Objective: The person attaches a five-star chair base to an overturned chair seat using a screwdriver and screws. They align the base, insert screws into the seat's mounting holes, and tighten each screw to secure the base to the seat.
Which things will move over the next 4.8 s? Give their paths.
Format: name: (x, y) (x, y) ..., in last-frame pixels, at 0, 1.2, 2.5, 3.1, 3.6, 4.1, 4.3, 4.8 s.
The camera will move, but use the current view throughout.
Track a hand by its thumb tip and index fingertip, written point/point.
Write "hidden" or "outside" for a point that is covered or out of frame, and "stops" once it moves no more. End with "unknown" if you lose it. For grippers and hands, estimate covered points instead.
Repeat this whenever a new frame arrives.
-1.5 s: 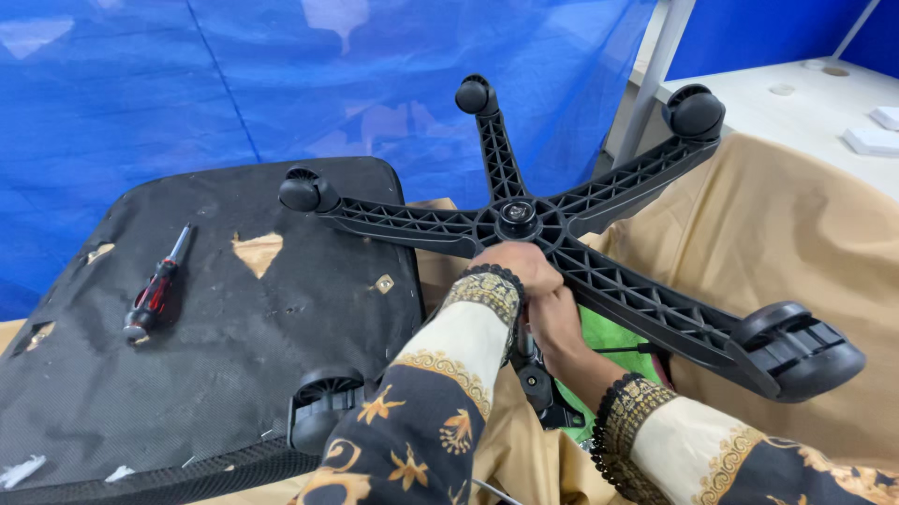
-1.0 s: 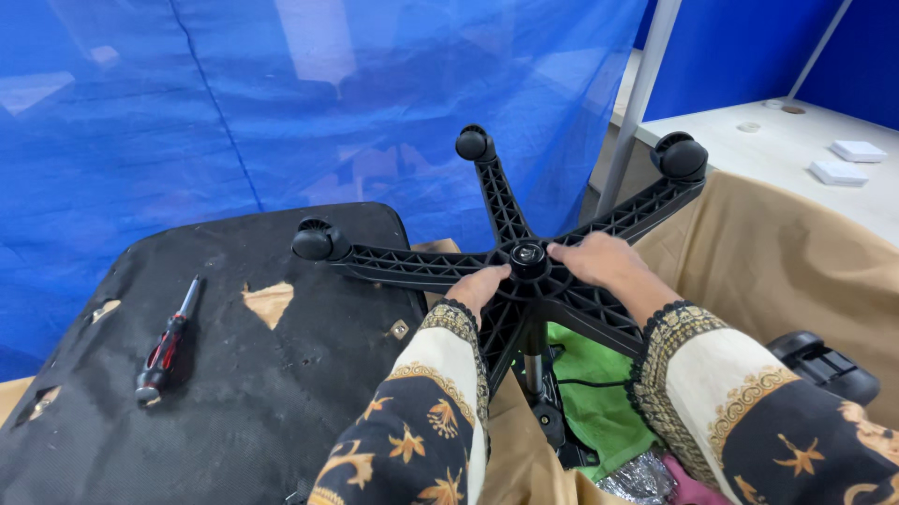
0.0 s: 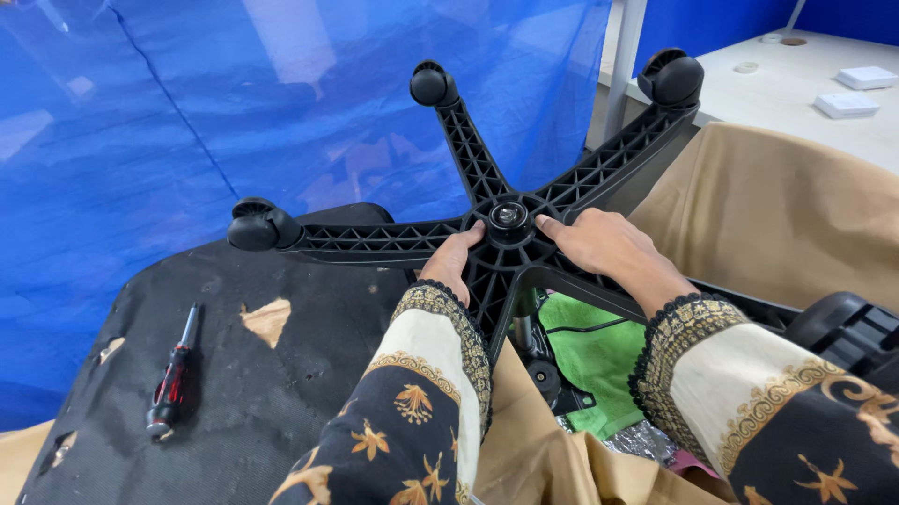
black five-star chair base: (508, 224) (516, 233) (537, 235) (535, 235) (531, 238) (568, 225) (574, 222) (581, 245)
black chair seat: (239, 372) (239, 372) (239, 372) (239, 372) (239, 372) (204, 388) (209, 381) (240, 372)
left hand: (484, 220)/(462, 249) (497, 228)/(484, 238) (532, 239)/(523, 264) (524, 242)/(518, 258) (512, 251)/(514, 283) (411, 315)/(395, 310) (362, 339)/(334, 308) (343, 313)/(322, 266)
right hand: (542, 219)/(582, 262) (569, 224)/(591, 258) (576, 230)/(590, 247) (576, 227)/(597, 245) (504, 206)/(519, 204) (410, 250)/(422, 246) (395, 262)/(409, 257) (407, 309)/(402, 266)

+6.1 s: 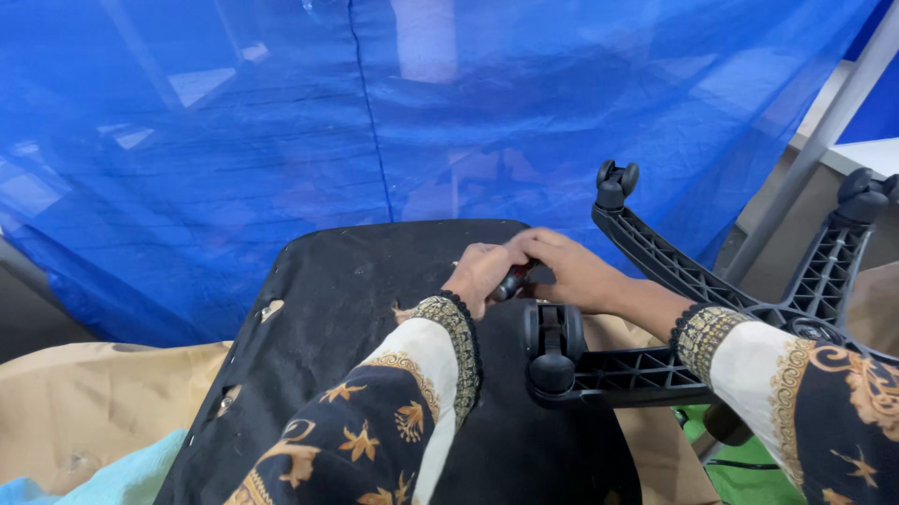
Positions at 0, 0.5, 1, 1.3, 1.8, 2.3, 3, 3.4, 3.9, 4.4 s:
red and black screwdriver: (514, 279) (572, 210) (553, 210) (545, 211) (552, 218) (551, 210) (544, 207) (544, 208) (536, 207) (536, 212)
left hand: (522, 253)/(519, 260) (532, 295)/(527, 276) (540, 296)/(536, 285) (537, 296)/(534, 288) stops
right hand: (534, 291)/(513, 250) (579, 204)/(586, 202) (568, 215)/(580, 206) (556, 218)/(572, 196) (553, 227)/(556, 202) (553, 190)/(562, 183) (544, 195)/(558, 166) (557, 189)/(547, 174) (557, 186)/(545, 180) (546, 192)/(545, 180)

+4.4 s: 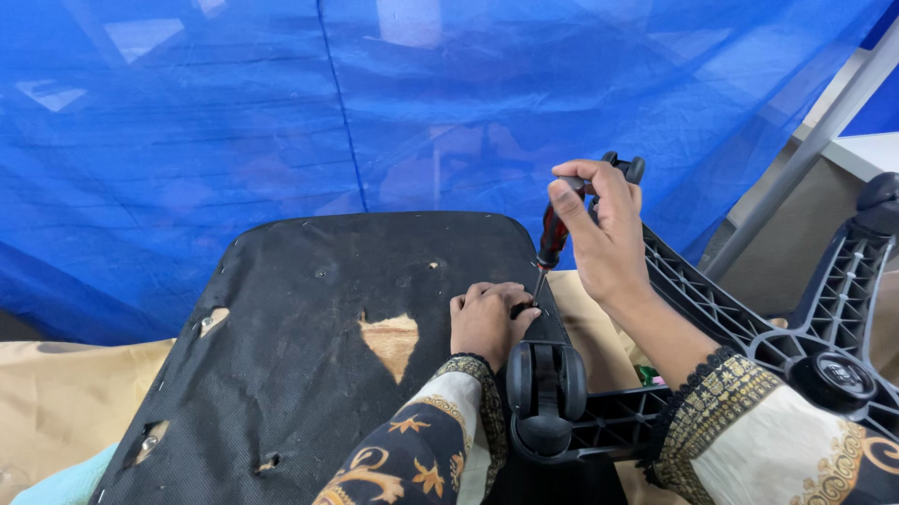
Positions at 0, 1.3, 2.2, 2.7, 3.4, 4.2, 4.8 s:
right hand: (556, 194)/(554, 176) (569, 194)/(550, 178) (570, 182)/(548, 172) (574, 189)/(556, 175) (561, 183)/(560, 164) (558, 181)/(541, 173) (545, 184)/(543, 173)

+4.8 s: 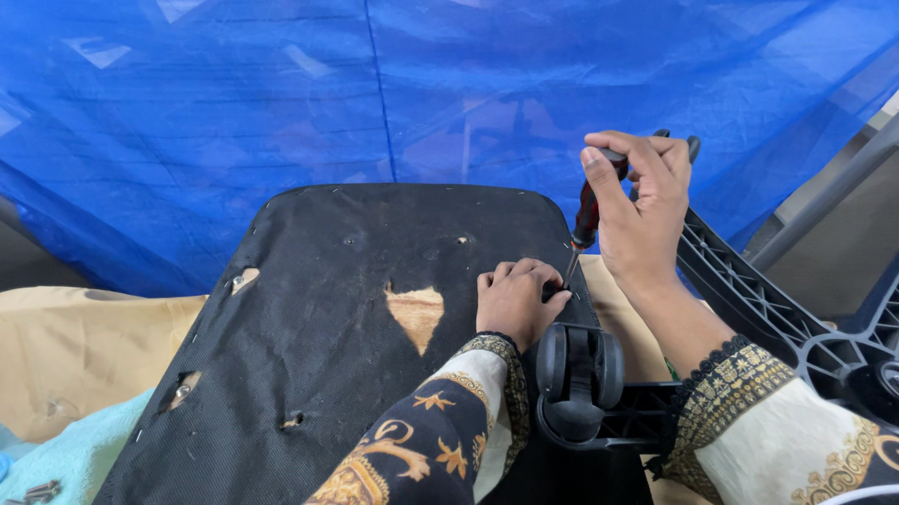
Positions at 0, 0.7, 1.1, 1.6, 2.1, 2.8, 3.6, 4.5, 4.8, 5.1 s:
red and black screwdriver: (587, 219) (593, 216) (580, 217) (583, 220) (588, 218) (587, 214) (537, 213) (525, 258) stops
left hand: (566, 297)/(558, 287) (568, 298)/(556, 294) (570, 297)/(556, 290) (572, 299)/(555, 294) (573, 298)/(559, 292) (574, 298)/(562, 288) (522, 255)/(517, 264) (495, 285)/(490, 288) stops
right hand: (594, 156)/(593, 145) (619, 158)/(598, 141) (586, 160)/(584, 134) (597, 161)/(586, 142) (610, 165)/(585, 144) (593, 171)/(589, 140) (565, 233)/(573, 233) (564, 285)/(569, 280) stops

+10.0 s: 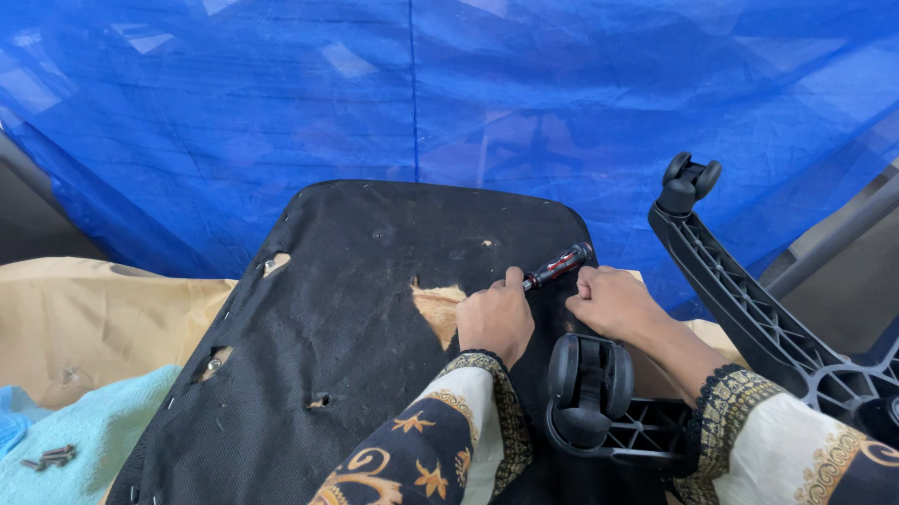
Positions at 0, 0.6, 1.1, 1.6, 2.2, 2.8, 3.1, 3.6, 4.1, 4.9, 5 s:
red and black screwdriver: (551, 269) (550, 270) (546, 270) (481, 299) (393, 309) (413, 308) (413, 308) (413, 308) (413, 308) hidden hidden
small metal screw: hidden hidden (568, 286) (499, 268) (389, 282) (368, 298) (339, 281) (258, 262) (146, 321) (147, 381) (144, 391)
left hand: (515, 294)/(512, 287) (514, 295)/(512, 287) (509, 301)/(509, 290) (434, 325)/(431, 304) (359, 333)/(358, 308) (361, 324)/(347, 284) (328, 284)/(331, 271) (248, 267)/(251, 253) (119, 328)/(121, 318) (131, 392)/(134, 378) (128, 405)/(132, 390)
right hand: (573, 301)/(592, 297) (575, 303)/(592, 297) (579, 275)/(581, 282) (510, 252)/(506, 264) (398, 272)/(401, 274) (369, 300)/(376, 289) (343, 273)/(355, 272) (274, 258)/(280, 248) (159, 324)/(164, 315) (155, 386)/(159, 374) (150, 398)/(154, 385)

